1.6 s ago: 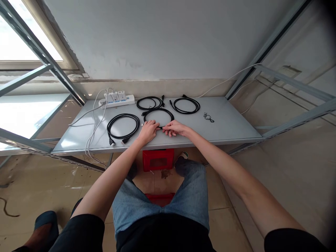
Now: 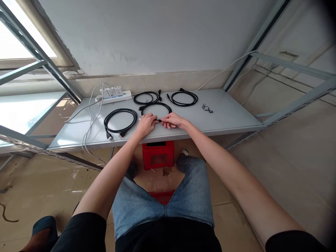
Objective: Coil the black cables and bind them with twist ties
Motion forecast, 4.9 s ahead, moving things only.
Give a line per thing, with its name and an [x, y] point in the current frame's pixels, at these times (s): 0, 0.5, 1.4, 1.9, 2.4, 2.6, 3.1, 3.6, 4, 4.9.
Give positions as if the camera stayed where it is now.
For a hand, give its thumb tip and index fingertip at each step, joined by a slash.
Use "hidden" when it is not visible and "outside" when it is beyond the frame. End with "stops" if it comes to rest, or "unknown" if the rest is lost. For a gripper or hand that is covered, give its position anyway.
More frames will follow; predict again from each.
right hand: [158, 119]/[163, 124] [158, 118]/[164, 124] [159, 120]/[162, 124] [165, 123]/[164, 124] [164, 122]/[163, 123] [164, 122]/[163, 123] [164, 121]/[164, 124] [164, 121]/[164, 124] [164, 121]/[164, 124] [161, 119]/[164, 124]

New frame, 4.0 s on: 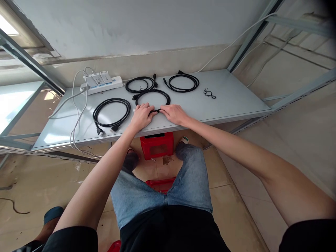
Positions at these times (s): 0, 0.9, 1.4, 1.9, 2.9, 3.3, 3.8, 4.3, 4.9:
right hand: [161, 111]/[162, 114] [158, 109]/[161, 115] [157, 114]/[162, 114] [155, 116]/[158, 116] [160, 112]/[161, 115] [158, 111]/[157, 113] [156, 113]/[159, 114] [161, 120]/[162, 122] [159, 109]/[158, 115]

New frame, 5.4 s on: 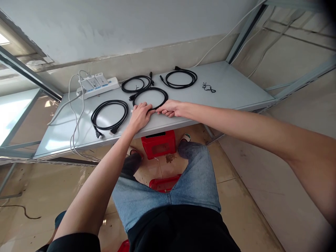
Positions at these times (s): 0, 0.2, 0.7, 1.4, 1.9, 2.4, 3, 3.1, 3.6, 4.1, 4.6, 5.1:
coiled black cable: [150, 99] [150, 99] [150, 98] [150, 100] [149, 98] [149, 98] [151, 103] [151, 103] [156, 104] [152, 101] [149, 102] [146, 102]
black twist tie: [156, 111] [159, 107] [160, 108] [160, 108] [201, 57] hidden hidden hidden hidden hidden hidden hidden
black twist tie: hidden hidden hidden hidden hidden hidden [150, 88] [150, 88] [170, 91] [171, 95] [168, 99] [168, 99]
left hand: [154, 111]/[153, 113] [154, 111]/[153, 113] [154, 111]/[153, 113] [155, 111]/[152, 113] [154, 110]/[152, 114] [154, 110]/[151, 115] [159, 115]/[151, 121] [160, 116]/[150, 122] [139, 114]/[149, 114] [157, 114]/[157, 116] [161, 110]/[159, 114] [160, 111]/[157, 113]
right hand: [155, 112]/[159, 113] [157, 113]/[160, 112] [158, 112]/[162, 113] [155, 114]/[159, 111] [208, 62]/[204, 66] [231, 83]/[230, 79] [223, 86]/[226, 81] [223, 87]/[225, 81] [222, 87]/[224, 82] [221, 86]/[224, 83] [222, 86]/[226, 81] [182, 92]/[180, 93]

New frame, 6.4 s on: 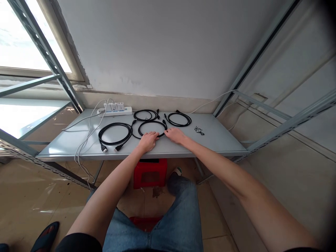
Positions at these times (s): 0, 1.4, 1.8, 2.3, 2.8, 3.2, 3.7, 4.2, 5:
right hand: [167, 135]/[168, 136] [173, 132]/[172, 134] [173, 133]/[172, 134] [173, 131]/[172, 135] [173, 131]/[173, 135] [172, 129]/[174, 133] [164, 132]/[167, 135] [163, 132]/[169, 131] [163, 133]/[166, 134]

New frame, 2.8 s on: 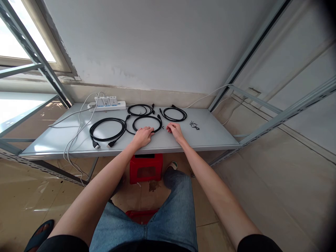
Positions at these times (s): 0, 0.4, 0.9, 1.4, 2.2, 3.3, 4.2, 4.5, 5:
black twist tie: [163, 127] [163, 127] [161, 127] [161, 127] [161, 128] [198, 122] [195, 120] [192, 136] hidden
right hand: [168, 126]/[168, 130] [167, 124]/[169, 128] [160, 127]/[162, 130] [158, 127]/[164, 126] [158, 128]/[161, 129] [197, 120]/[198, 122] [193, 119]/[196, 123] [193, 116]/[195, 122] [181, 136]/[178, 128]

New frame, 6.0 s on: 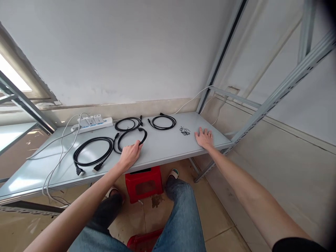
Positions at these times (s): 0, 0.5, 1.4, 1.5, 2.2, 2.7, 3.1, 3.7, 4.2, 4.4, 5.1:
coiled black cable: [131, 140] [155, 145] [167, 141] stops
small coiled black cable: [128, 124] [128, 124] [130, 124] [129, 124] [130, 136] stops
left hand: [141, 145]/[139, 146] [166, 155]/[162, 157] [128, 131]/[128, 127] [129, 131]/[129, 130] [134, 146]/[131, 146] stops
right hand: [196, 132]/[200, 128] [196, 132]/[199, 129] [196, 132]/[200, 129] [197, 132]/[200, 129] [199, 133]/[200, 132] [143, 141]/[147, 143] [135, 141]/[139, 141] stops

